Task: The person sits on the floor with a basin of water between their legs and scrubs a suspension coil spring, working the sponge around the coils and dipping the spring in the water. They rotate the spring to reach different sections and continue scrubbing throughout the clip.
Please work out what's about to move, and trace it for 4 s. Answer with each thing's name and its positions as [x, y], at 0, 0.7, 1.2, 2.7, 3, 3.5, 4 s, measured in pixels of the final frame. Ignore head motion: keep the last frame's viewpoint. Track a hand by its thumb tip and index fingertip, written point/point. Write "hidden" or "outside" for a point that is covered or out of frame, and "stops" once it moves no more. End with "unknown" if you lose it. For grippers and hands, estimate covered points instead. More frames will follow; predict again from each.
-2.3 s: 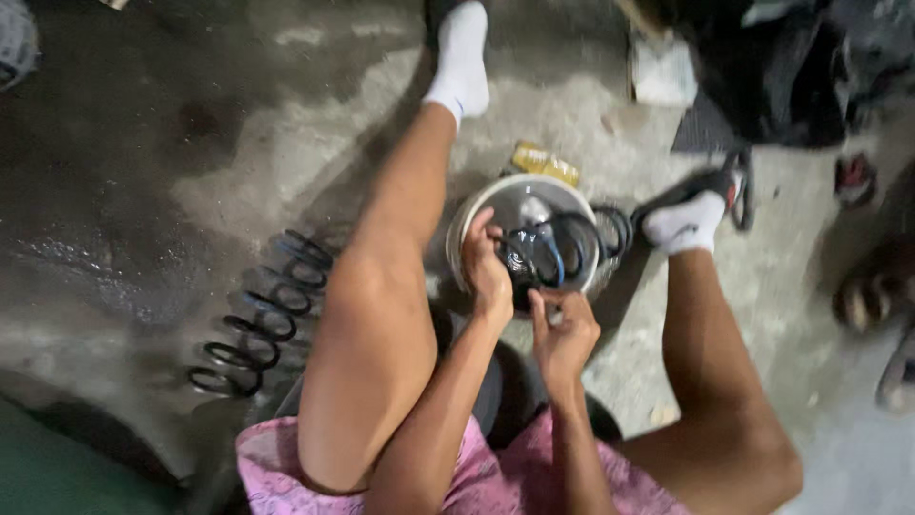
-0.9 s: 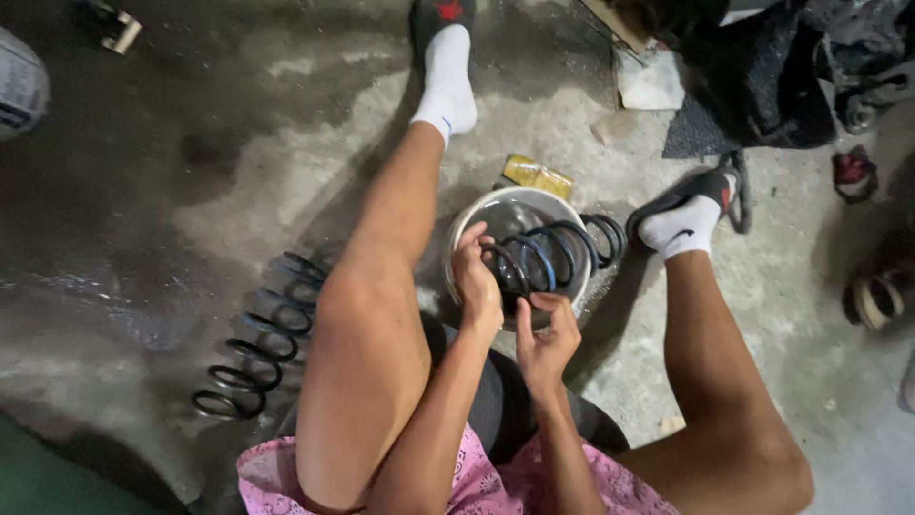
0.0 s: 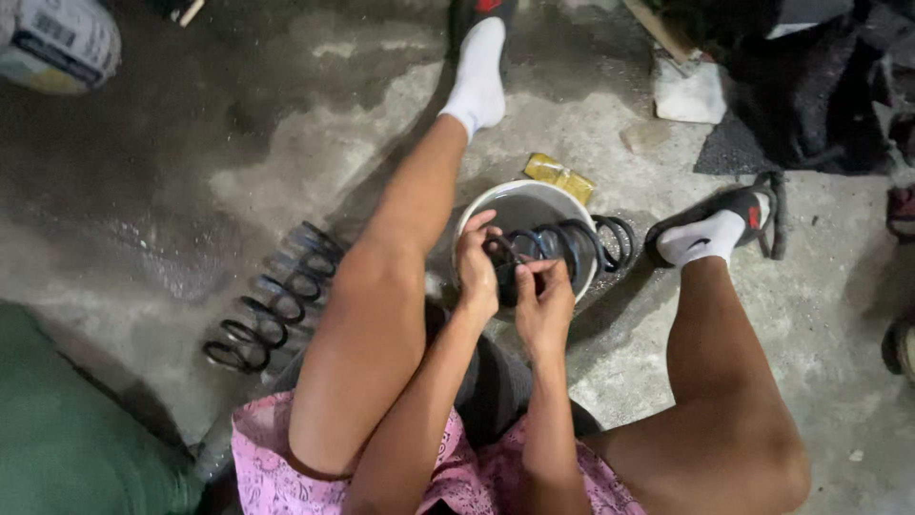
black and blue coil spring: [563, 249] [570, 261] [573, 254] [577, 263] [573, 264] [573, 259] [571, 255]
black sanding sponge: [518, 272] [501, 264] [518, 263] [508, 255] [526, 279] [515, 265] [512, 254]
left hand: [481, 234]/[493, 215] [480, 248]/[492, 230] [492, 249]/[503, 228] [485, 238]/[501, 225] [489, 239]/[499, 221] [484, 238]/[498, 225] [507, 246]/[489, 226]
right hand: [522, 268]/[527, 270] [513, 261]/[521, 256] [522, 257]/[528, 259] [516, 249]/[522, 247] [528, 286]/[539, 281] [522, 267]/[529, 273] [506, 238]/[515, 252]

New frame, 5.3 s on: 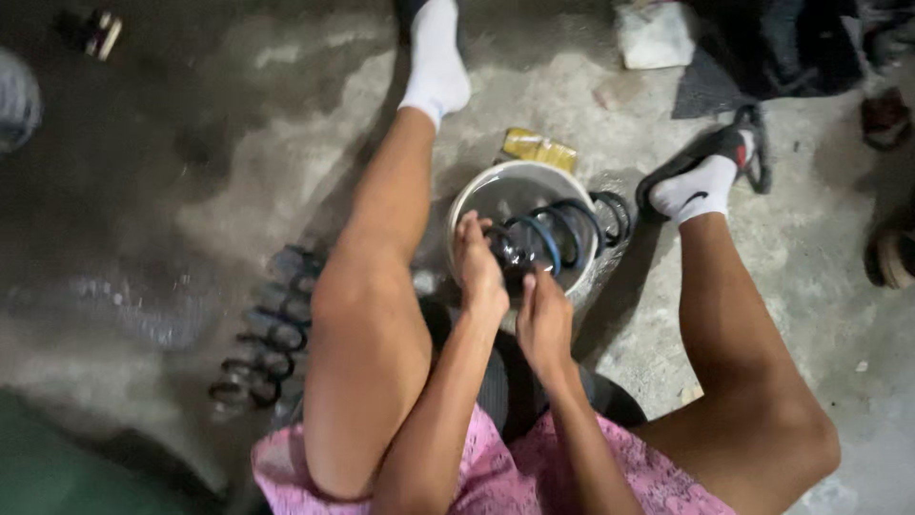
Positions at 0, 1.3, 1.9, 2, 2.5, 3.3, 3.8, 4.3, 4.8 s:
black and blue coil spring: [558, 235] [553, 236] [542, 238] [539, 236] [543, 241] [555, 236] [556, 238] [547, 248] [539, 262]
black sanding sponge: [532, 272] [575, 294] [604, 286] [608, 286] [562, 289] [488, 245] [503, 254] [488, 201] [512, 222]
left hand: [469, 221]/[479, 211] [471, 224]/[476, 212] [501, 256]/[466, 223] [482, 240]/[467, 227] [465, 225]/[475, 224] [467, 225]/[492, 228] [461, 225]/[479, 225] [457, 227]/[479, 227] [461, 223]/[482, 220]
right hand: [527, 275]/[526, 261] [573, 301]/[582, 275] [580, 302]/[622, 269] [590, 299]/[627, 271] [569, 305]/[572, 267] [501, 258]/[495, 223] [511, 284]/[509, 241] [489, 204]/[486, 197] [524, 232]/[510, 216]

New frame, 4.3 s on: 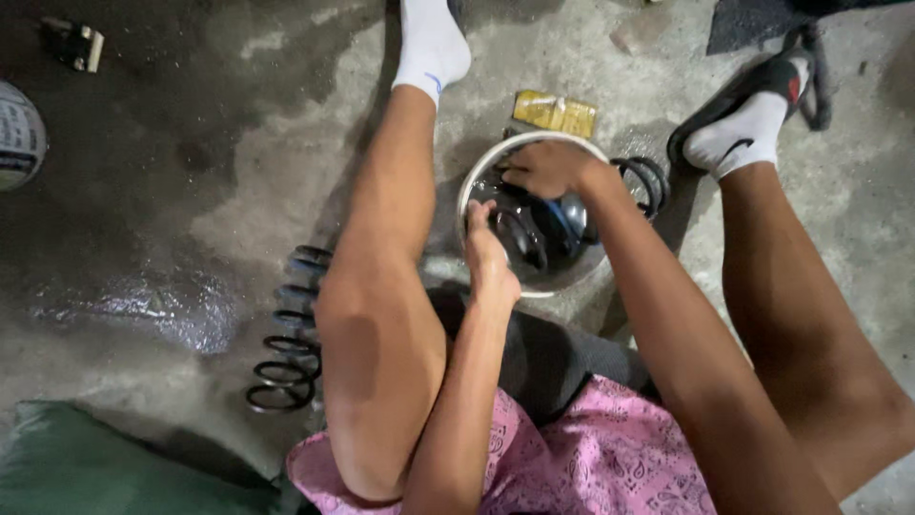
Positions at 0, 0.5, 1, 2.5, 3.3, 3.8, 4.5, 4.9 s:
black and blue coil spring: [570, 217] [563, 234] [576, 206] [578, 204] [585, 203] [585, 207] [574, 205] [569, 210]
black sanding sponge: [502, 175] [527, 197] hidden [503, 219] [504, 219] [509, 227] [494, 219] [521, 261]
left hand: [472, 205]/[496, 202] [475, 202]/[498, 195] [470, 199]/[496, 196] [459, 202]/[477, 192] [464, 200]/[492, 184] [458, 210]/[488, 203] [452, 201]/[489, 195] [457, 198]/[484, 196]
right hand: [502, 179]/[499, 170] [542, 207]/[524, 191] [565, 293]/[569, 248] [525, 237]/[508, 197] [514, 227]/[500, 196] [524, 236]/[514, 201] [517, 241]/[499, 209] [552, 294]/[530, 247]

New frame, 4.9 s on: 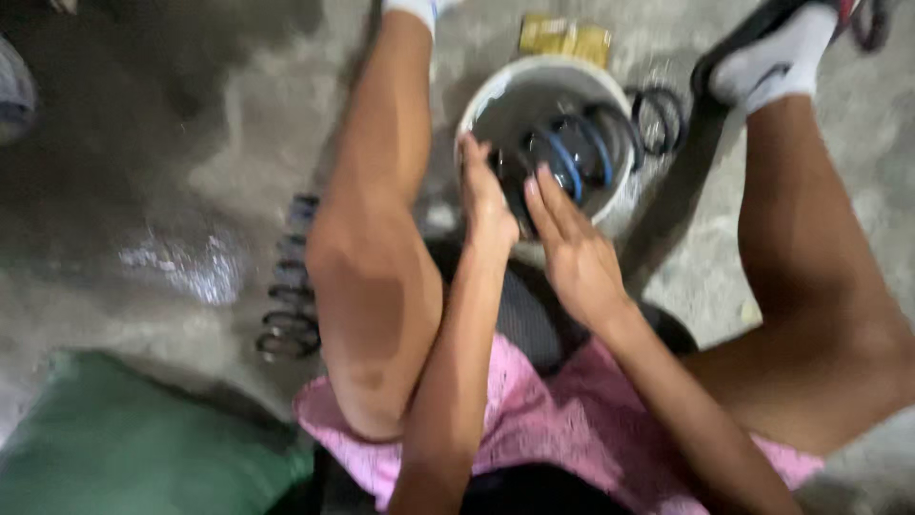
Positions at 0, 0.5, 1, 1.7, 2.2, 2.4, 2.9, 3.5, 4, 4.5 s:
black and blue coil spring: [580, 150] [591, 142] [598, 144] [597, 143] [600, 141] [599, 144] [599, 141] stops
black sanding sponge: [526, 203] [510, 165] [568, 221] [551, 204] [539, 191] [582, 238] [538, 182] [507, 150] [582, 180] [516, 163]
left hand: [461, 139]/[490, 138] [468, 132]/[496, 135] [486, 133]/[507, 124] [481, 131]/[500, 116] [482, 132]/[504, 125] [479, 134]/[505, 126] [476, 132]/[505, 122] [476, 127]/[524, 117] [475, 132]/[509, 131] [467, 138]/[512, 138]
right hand: [558, 237]/[535, 187] [533, 200]/[519, 143] [597, 258]/[570, 210] [611, 271]/[584, 222] [571, 230]/[540, 181] [607, 270]/[582, 225] [577, 224]/[541, 173] [535, 177]/[511, 133] [613, 212]/[577, 166] [548, 193]/[518, 139]

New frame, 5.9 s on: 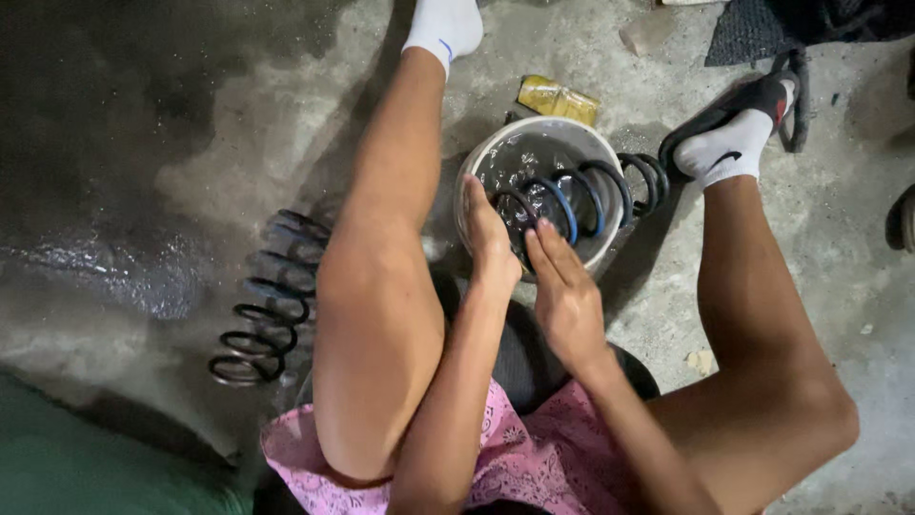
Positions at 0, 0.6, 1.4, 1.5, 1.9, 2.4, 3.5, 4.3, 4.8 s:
black and blue coil spring: [578, 202] [581, 200] [585, 197] [582, 201] [589, 188] [580, 201] [560, 203] [539, 195] [590, 207]
black sanding sponge: [530, 245] [504, 199] [516, 221] [536, 263] [516, 207] [536, 267] [603, 235] [611, 236] [612, 237]
left hand: [466, 180]/[476, 172] [462, 181]/[481, 171] [467, 178]/[481, 168] [469, 175]/[471, 169] [469, 177]/[477, 164] [470, 173]/[469, 166] [463, 170]/[490, 174] [470, 226]/[468, 227] [530, 256]/[541, 224]
right hand: [545, 268]/[531, 230] [523, 232]/[511, 192] [537, 261]/[523, 220] [557, 298]/[537, 254] [533, 229]/[519, 188] [558, 304]/[539, 264] [621, 230]/[609, 214] [611, 228]/[619, 228] [617, 230]/[622, 229]

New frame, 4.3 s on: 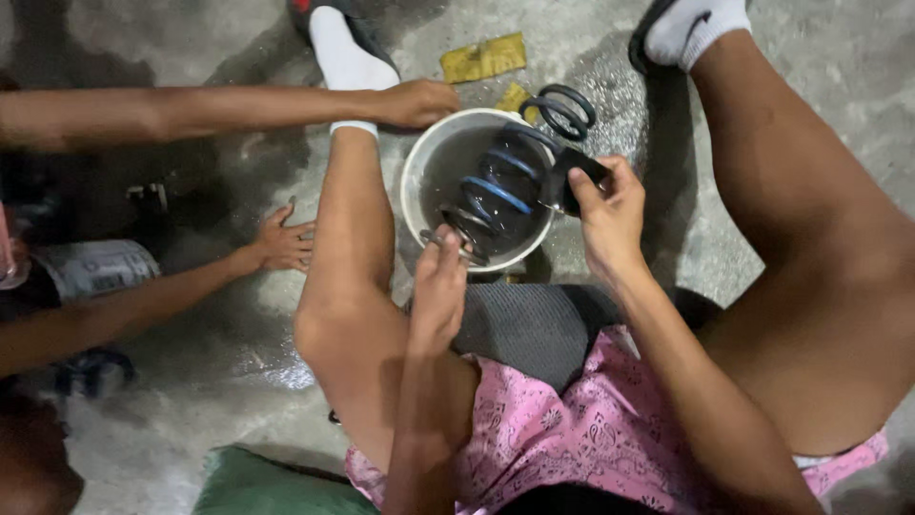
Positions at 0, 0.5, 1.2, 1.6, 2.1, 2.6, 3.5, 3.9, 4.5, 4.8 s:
black and blue coil spring: [509, 175] [525, 170] [507, 166] [520, 170] [540, 168] [543, 150] [526, 171] [537, 161] [532, 143] [538, 140]
black sanding sponge: [578, 180] [576, 181] [550, 173] [555, 187] [607, 140] [636, 95] [633, 121] [552, 223] [540, 217] [539, 227]
left hand: [452, 235]/[465, 233] [492, 241]/[486, 209] [470, 191]/[452, 204] [479, 189]/[452, 216] [503, 197]/[475, 214] [503, 203]/[478, 215] [481, 210]/[463, 218] [484, 165]/[475, 199] [468, 151]/[460, 179] [466, 143]/[468, 177]
right hand: [573, 173]/[582, 168] [576, 172]/[584, 168] [552, 162]/[560, 154] [552, 179]/[560, 171] [618, 137]/[628, 117] [648, 86]/[652, 73] [642, 117]/[645, 105] [580, 235]/[545, 227] [552, 218]/[540, 214] [555, 229]/[539, 222]

